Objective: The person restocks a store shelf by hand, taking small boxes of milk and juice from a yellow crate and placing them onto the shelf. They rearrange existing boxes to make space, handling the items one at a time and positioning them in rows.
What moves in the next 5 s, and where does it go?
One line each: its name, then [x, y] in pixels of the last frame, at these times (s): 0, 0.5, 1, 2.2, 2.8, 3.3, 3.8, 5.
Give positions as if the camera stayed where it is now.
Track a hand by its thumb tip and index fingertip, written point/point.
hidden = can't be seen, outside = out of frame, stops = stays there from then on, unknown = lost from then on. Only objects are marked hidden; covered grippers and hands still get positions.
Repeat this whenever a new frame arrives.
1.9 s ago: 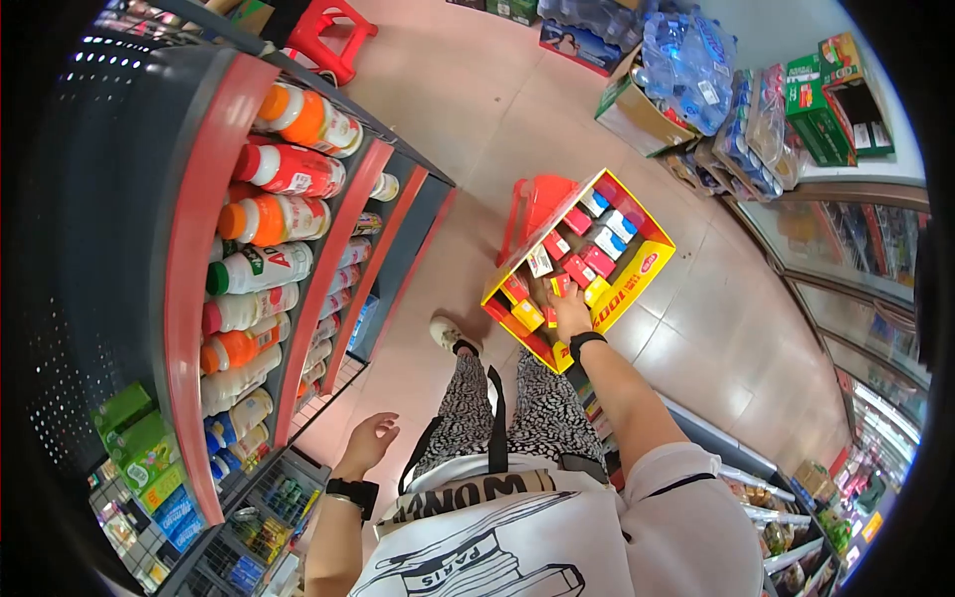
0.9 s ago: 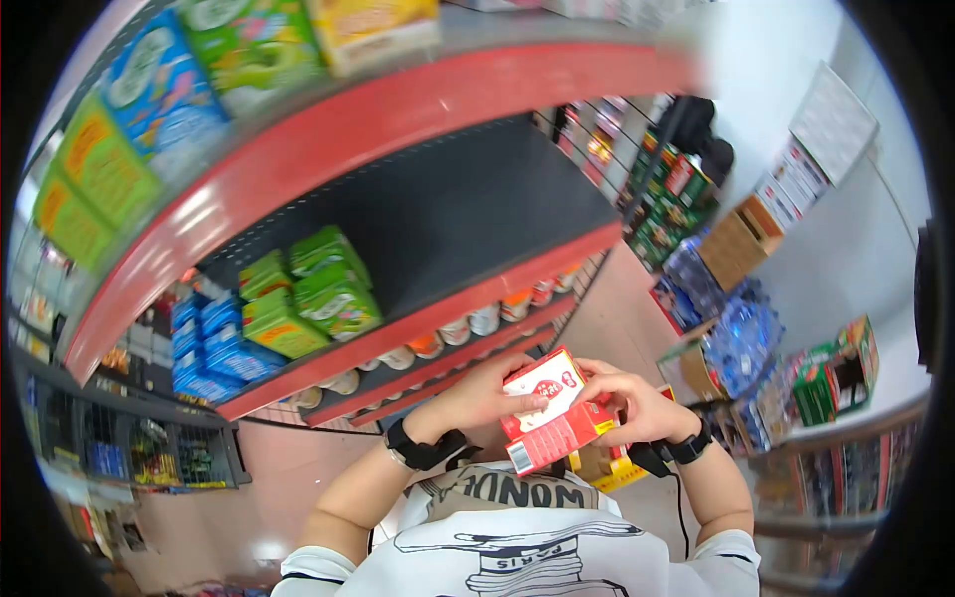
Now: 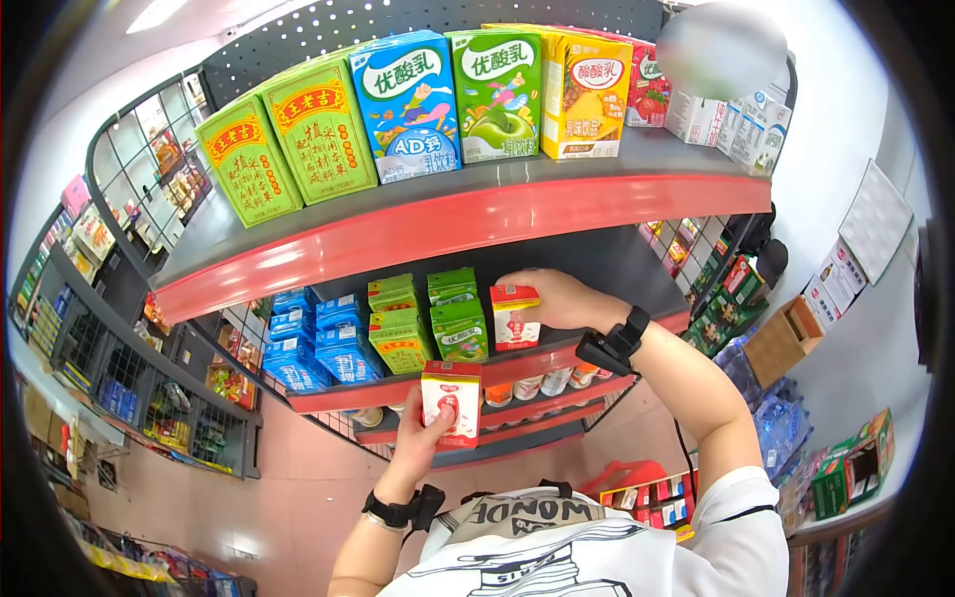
red and white milk carton: [451, 403] [525, 379] [582, 266] [501, 280] stops
red and white milk carton: [603, 503] [603, 503] [603, 503] [603, 503] [603, 503] [597, 503] [595, 505] [647, 483]
left hand: [451, 404]/[442, 383] [528, 392]/[511, 363] [513, 427]/[510, 406] [488, 429]/[490, 415] [549, 448]/[549, 442] [547, 467]/[546, 460] [544, 473]/[545, 467] [616, 476]/[617, 453]
right hand: [515, 314]/[501, 281] [534, 390]/[526, 336] [588, 265]/[587, 231] [570, 271]/[570, 256] [614, 513]/[606, 508] [593, 513]/[590, 507] [593, 511]/[592, 503] [680, 487]/[669, 477]

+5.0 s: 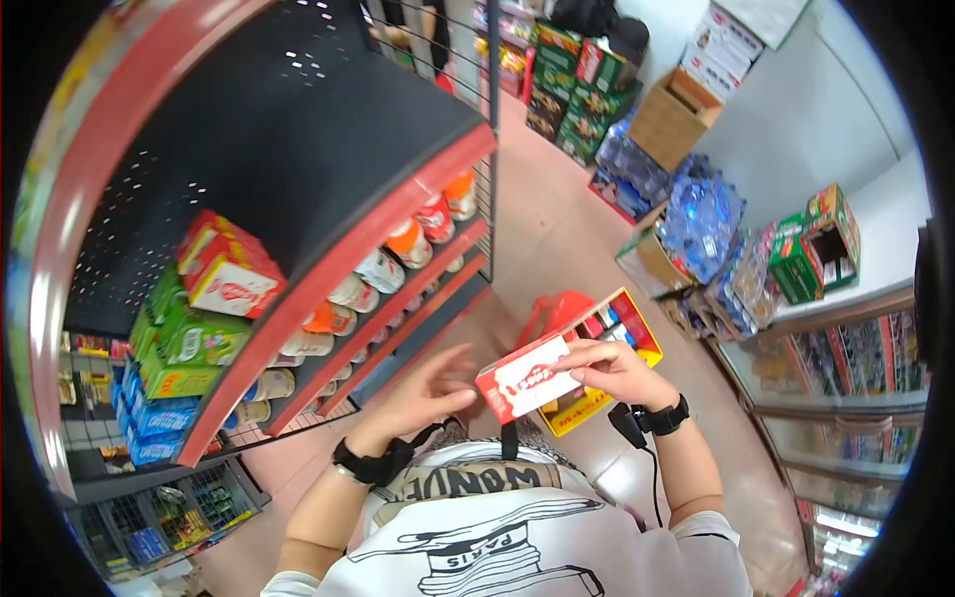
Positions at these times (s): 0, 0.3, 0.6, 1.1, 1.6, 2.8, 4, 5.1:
red and white milk carton: [530, 376] [439, 355] [338, 217] hidden hidden [212, 214] stops
yellow drink carton: [541, 395] [541, 395] [541, 395] [541, 395] [541, 395] [541, 395] [559, 381] [446, 409]
left hand: [471, 395]/[470, 353] [403, 395]/[406, 342] [301, 391]/[284, 334] [264, 432]/[262, 413] [266, 434]/[264, 419] [511, 356]/[513, 348] [529, 392]/[534, 360] [457, 426]/[447, 408]
right hand: [575, 374]/[553, 366] [468, 369]/[447, 285] [326, 222]/[318, 160] [164, 181]/[159, 155] [165, 194]/[155, 172] [571, 397]/[563, 392] [564, 406]/[559, 392] [586, 382]/[596, 372]

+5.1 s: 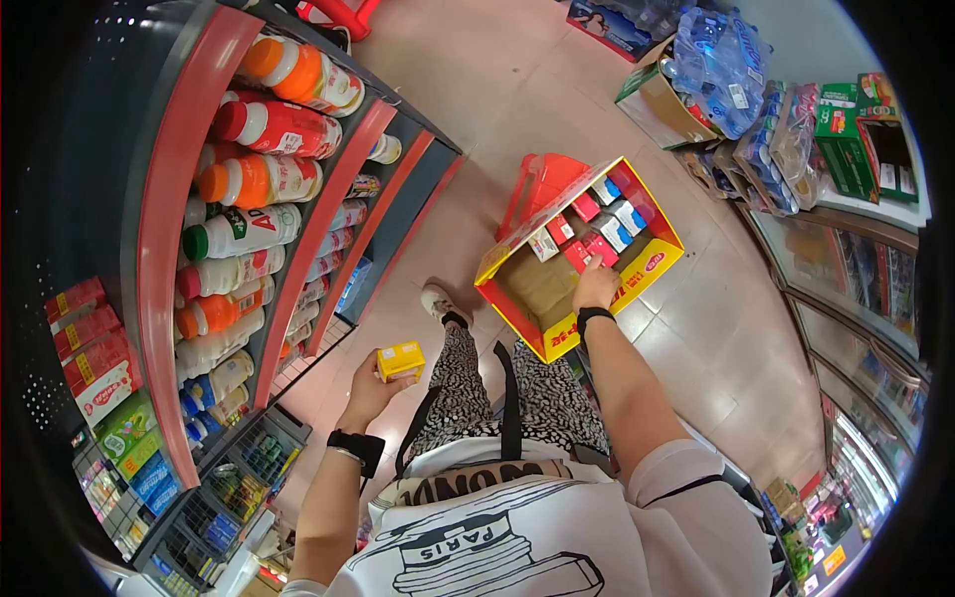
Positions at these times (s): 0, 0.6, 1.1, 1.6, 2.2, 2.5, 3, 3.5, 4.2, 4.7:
yellow drink carton: [400, 360] [394, 365] [353, 348] [153, 408] [124, 464] [117, 468] [120, 457] [96, 491] hidden [41, 339]
yellow drink carton: hidden [571, 288] [566, 297] [117, 324] [55, 393] [50, 378] [68, 353] stops
left hand: [414, 380]/[401, 357] [413, 382]/[396, 361] [375, 364]/[356, 335] [199, 422]/[170, 361] [162, 465]/[132, 427] [146, 467]/[125, 425] [142, 452]/[125, 405] [132, 461]/[108, 396] [192, 439]/[187, 411] [192, 444]/[186, 417]
right hand: [586, 278]/[598, 264] [561, 297]/[592, 275] [584, 317]/[585, 266] [209, 386]/[87, 228] [53, 373]/[47, 379] [66, 391]/[38, 355] [75, 370]/[53, 328] [106, 503]/[70, 435] unknown

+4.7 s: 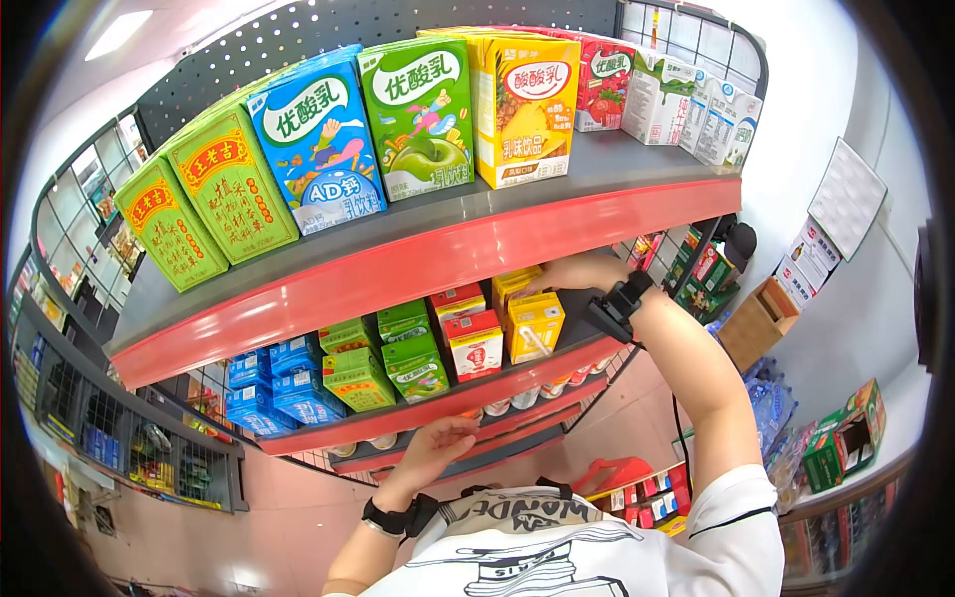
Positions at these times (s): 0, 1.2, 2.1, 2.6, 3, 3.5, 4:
yellow drink carton: [534, 325] [584, 289] [544, 324] [533, 332] stops
right hand: [522, 296]/[517, 258] [580, 257]/[582, 243] [553, 329]/[543, 294] [543, 334]/[523, 295] [548, 296]/[543, 262] [522, 299]/[511, 265] [593, 281]/[594, 255]

